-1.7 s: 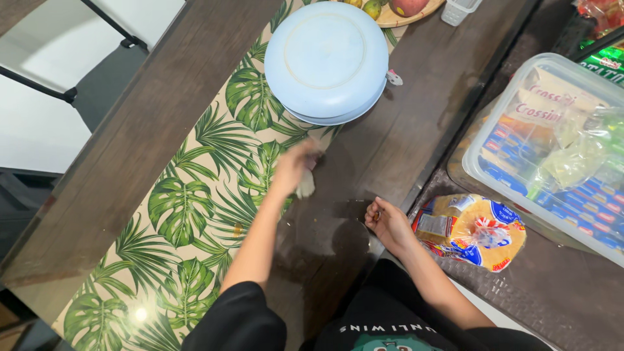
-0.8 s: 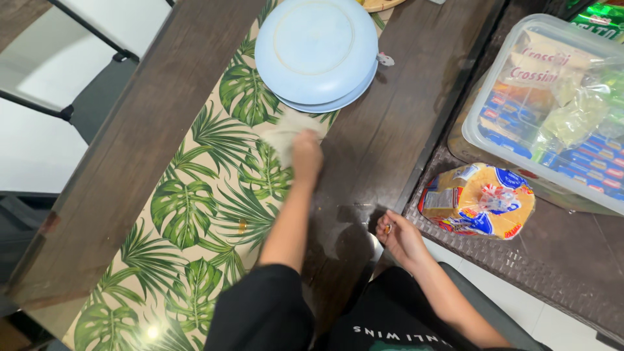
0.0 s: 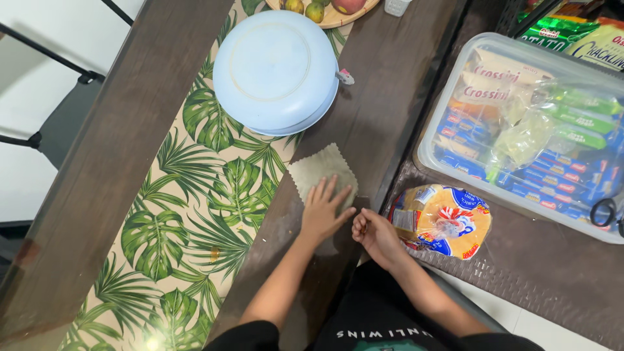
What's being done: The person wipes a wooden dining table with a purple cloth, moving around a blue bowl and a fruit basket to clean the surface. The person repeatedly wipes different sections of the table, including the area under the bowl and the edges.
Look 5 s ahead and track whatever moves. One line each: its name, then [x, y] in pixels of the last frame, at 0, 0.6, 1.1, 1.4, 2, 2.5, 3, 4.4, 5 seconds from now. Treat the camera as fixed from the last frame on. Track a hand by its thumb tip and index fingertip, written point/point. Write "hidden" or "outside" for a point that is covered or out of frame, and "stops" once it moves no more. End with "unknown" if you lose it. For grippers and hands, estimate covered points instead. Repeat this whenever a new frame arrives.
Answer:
purple and grey cleaning cloth: [322, 174] [324, 172] [329, 163] [350, 124] [379, 157] [362, 166] [314, 260] [196, 242] [83, 322]
left hand: [353, 210]/[349, 186] [306, 167]/[294, 163] [332, 183]/[330, 166] [363, 144]/[352, 121] [383, 181]/[390, 161] [367, 183]/[372, 164] [303, 271]/[312, 266] [184, 256]/[187, 248] [99, 315]/[75, 322]
right hand: [366, 208]/[366, 222] [364, 204]/[365, 218] [369, 205]/[370, 219] [371, 211]/[372, 225] [368, 205]/[374, 225] [370, 225]/[377, 247] [334, 227]/[343, 246] [268, 223]/[276, 234] [227, 226]/[234, 234]

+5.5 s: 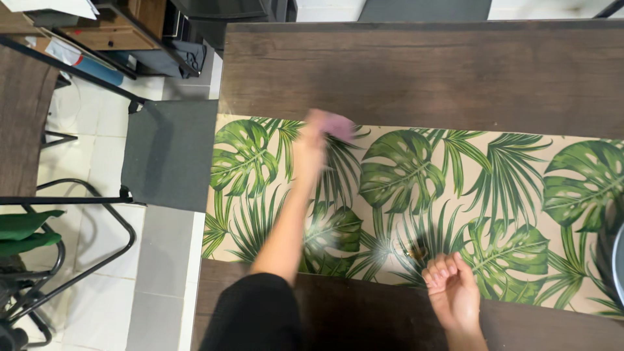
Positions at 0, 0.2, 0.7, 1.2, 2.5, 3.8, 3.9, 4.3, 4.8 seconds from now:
purple and grey cleaning cloth: [331, 127] [220, 119] [406, 137] [288, 78] [465, 113] [454, 131] [451, 129] [437, 146] [435, 146]
left hand: [318, 134]/[323, 129] [232, 127]/[224, 111] [398, 152]/[420, 135] [293, 95]/[294, 73] [470, 118]/[485, 110] [470, 132]/[482, 122] [479, 129]/[483, 125] [488, 141]/[494, 134] [490, 139]/[492, 133]
right hand: [456, 253]/[455, 272] [446, 250]/[445, 268] [482, 276]/[477, 294] [502, 288]/[498, 308] [568, 343]/outside [515, 309]/[511, 328] [511, 299]/[506, 318] [504, 281]/[500, 299] [496, 268]/[492, 285]

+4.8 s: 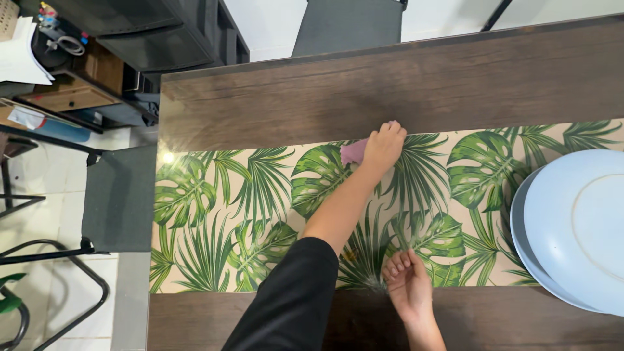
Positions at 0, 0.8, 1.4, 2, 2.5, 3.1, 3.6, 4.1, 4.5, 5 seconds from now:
purple and grey cleaning cloth: [358, 150] [279, 202] [243, 223] [275, 248] [246, 255] [286, 232] [316, 260] [322, 274] [336, 285] [302, 280]
left hand: [400, 138]/[401, 133] [267, 206]/[271, 177] [249, 233]/[240, 211] [263, 242]/[270, 224] [266, 250]/[259, 224] [309, 228]/[310, 205] [342, 267]/[350, 245] [345, 279]/[356, 260] [330, 270]/[347, 258] [285, 265]/[308, 252]
right hand: [411, 249]/[409, 265] [414, 297]/[413, 314] [433, 341]/outside [423, 337]/outside [419, 339]/outside outside outside outside outside outside

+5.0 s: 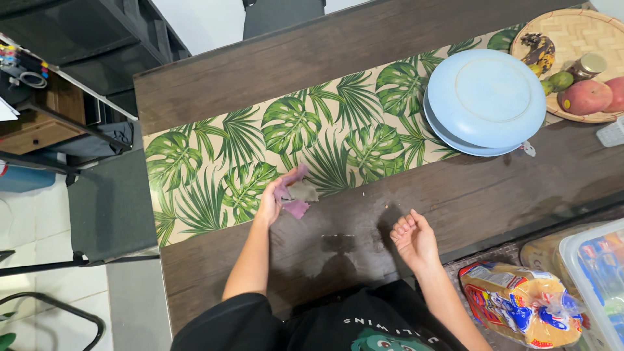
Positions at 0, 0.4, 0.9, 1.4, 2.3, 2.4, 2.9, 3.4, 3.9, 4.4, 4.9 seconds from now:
purple and grey cleaning cloth: [295, 192] [298, 195] [324, 193] [291, 175] [293, 204] [323, 207] [178, 289] [285, 251] [271, 249] [314, 215] [304, 206]
left hand: [279, 179]/[295, 170] [306, 213]/[301, 184] [318, 201]/[320, 187] [294, 186]/[293, 167] [299, 220]/[296, 200] [319, 225]/[320, 204] [188, 297]/[172, 281] [289, 260]/[286, 243] [282, 261]/[270, 245] [316, 228]/[313, 206] [313, 218]/[304, 203]
right hand: [412, 210]/[414, 224] [410, 209]/[412, 224] [393, 212]/[394, 224] [396, 209]/[398, 219] [374, 212]/[377, 223] [373, 213]/[375, 223] [362, 216]/[367, 225] [343, 213]/[349, 222] [359, 200]/[365, 209] [370, 191]/[379, 202] [377, 189]/[389, 196]

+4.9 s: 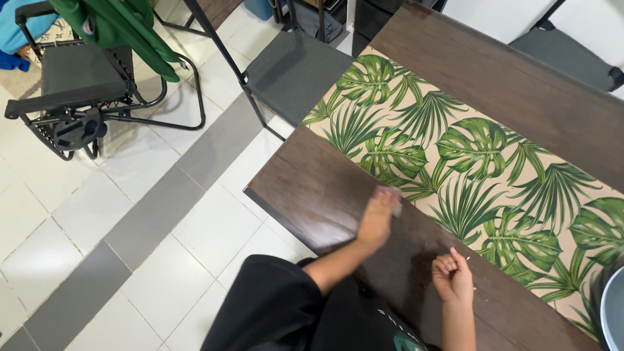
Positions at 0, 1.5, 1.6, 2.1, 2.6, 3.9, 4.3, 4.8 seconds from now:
purple and grey cleaning cloth: [389, 199] [460, 175] [471, 202] [428, 80] [481, 220] [499, 229] [442, 301] [489, 328]
left hand: [386, 214]/[392, 197] [447, 185]/[465, 176] [457, 206]/[472, 198] [428, 86]/[438, 74] [472, 214]/[486, 212] [486, 231]/[503, 233] [435, 292]/[446, 307] [481, 320]/[488, 331]
right hand: [456, 249]/[459, 265] [469, 264]/[460, 267] [474, 262]/[465, 267] [499, 277]/[486, 290] [507, 275]/[493, 281] [441, 350]/[428, 348] outside outside

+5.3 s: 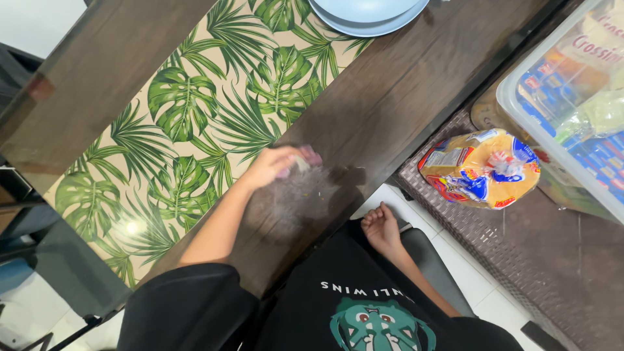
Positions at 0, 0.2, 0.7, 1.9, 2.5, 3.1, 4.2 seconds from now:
purple and grey cleaning cloth: [303, 159] [278, 145] [277, 155] [363, 211] [272, 197] [290, 219] [270, 197]
left hand: [294, 160]/[303, 156] [273, 152]/[279, 141] [264, 162]/[271, 151] [361, 225]/[366, 212] [264, 203]/[269, 190] [283, 238]/[285, 222] [275, 213]/[272, 194]
right hand: [383, 202]/[382, 215] [383, 210]/[379, 221] [377, 213]/[369, 216] [371, 209]/[364, 199] [371, 207]/[369, 199] [350, 231]/[347, 226] [364, 235]/[369, 231]

